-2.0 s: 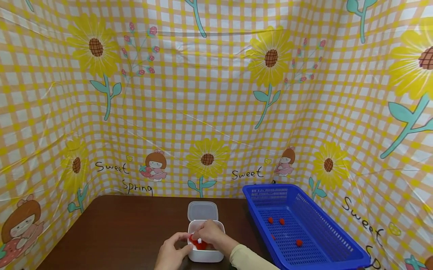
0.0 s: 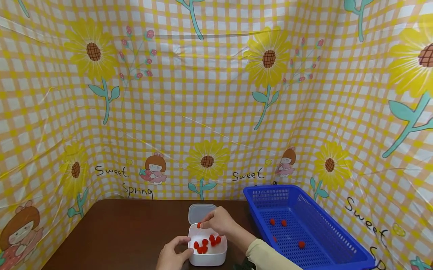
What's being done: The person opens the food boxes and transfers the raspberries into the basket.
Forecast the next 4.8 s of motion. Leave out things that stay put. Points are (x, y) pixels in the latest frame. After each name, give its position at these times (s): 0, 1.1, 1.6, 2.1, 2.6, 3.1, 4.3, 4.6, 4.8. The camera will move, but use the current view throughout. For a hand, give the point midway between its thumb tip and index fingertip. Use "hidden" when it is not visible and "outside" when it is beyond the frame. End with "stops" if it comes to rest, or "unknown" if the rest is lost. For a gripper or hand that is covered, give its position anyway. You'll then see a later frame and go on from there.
red raspberry: (199, 225) (235, 197) (254, 197) (266, 203) (276, 213) (283, 224) (287, 235) stops
right hand: (213, 224) (249, 196) (267, 196) (279, 203) (289, 212) (299, 217) (256, 196) (240, 201) (232, 206)

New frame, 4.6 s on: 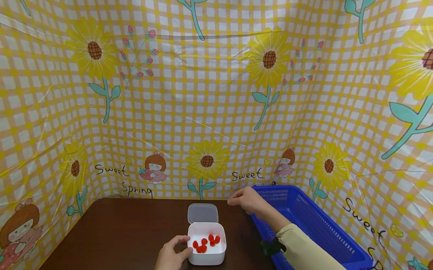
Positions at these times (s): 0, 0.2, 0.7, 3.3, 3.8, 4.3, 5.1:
right hand: (239, 201) (232, 206) (220, 216) unknown

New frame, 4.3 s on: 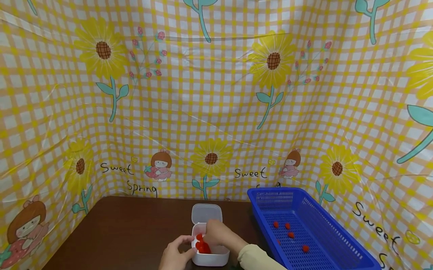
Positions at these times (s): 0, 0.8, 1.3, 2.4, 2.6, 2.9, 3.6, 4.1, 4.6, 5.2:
red raspberry: hidden hidden hidden hidden hidden (200, 238) (202, 231) (207, 223) (217, 213) (244, 200)

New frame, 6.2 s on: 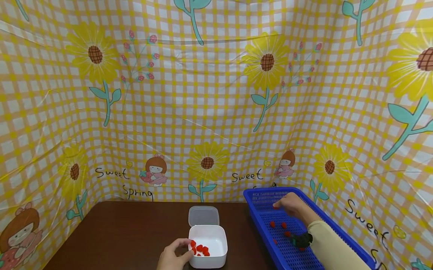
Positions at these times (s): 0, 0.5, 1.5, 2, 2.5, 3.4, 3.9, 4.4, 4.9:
red raspberry: (275, 207) (278, 215) (279, 228) (273, 229) stops
right hand: (289, 203) (294, 211) (294, 215) (275, 203) (257, 196) (225, 211) (215, 220) (208, 230) (205, 237)

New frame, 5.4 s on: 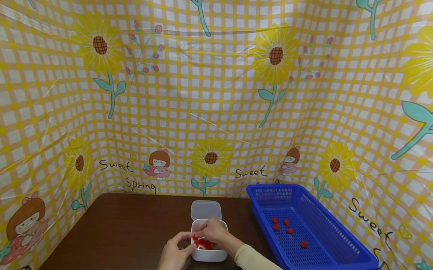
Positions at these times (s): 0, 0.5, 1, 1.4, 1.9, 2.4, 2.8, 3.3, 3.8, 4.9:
red raspberry: (195, 238) (195, 237) (195, 237) (196, 230) (203, 220) (216, 209) (233, 199) (253, 196) (267, 200) (282, 214)
right hand: (208, 234) (208, 236) (208, 235) (208, 230) (216, 219) (228, 208) (245, 197) (265, 194) (280, 199) (297, 212)

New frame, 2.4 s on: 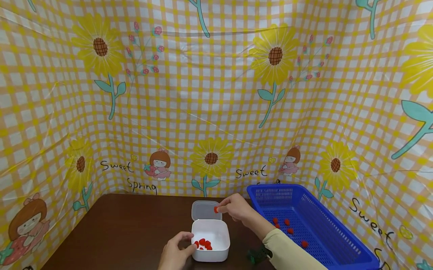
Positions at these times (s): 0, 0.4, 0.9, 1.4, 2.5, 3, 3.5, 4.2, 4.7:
red raspberry: (216, 209) (233, 200) (254, 196) (268, 200) (282, 215) (283, 223) stops
right hand: (228, 208) (245, 198) (265, 194) (280, 199) (297, 212) (282, 205) (255, 199) (228, 219) (220, 232)

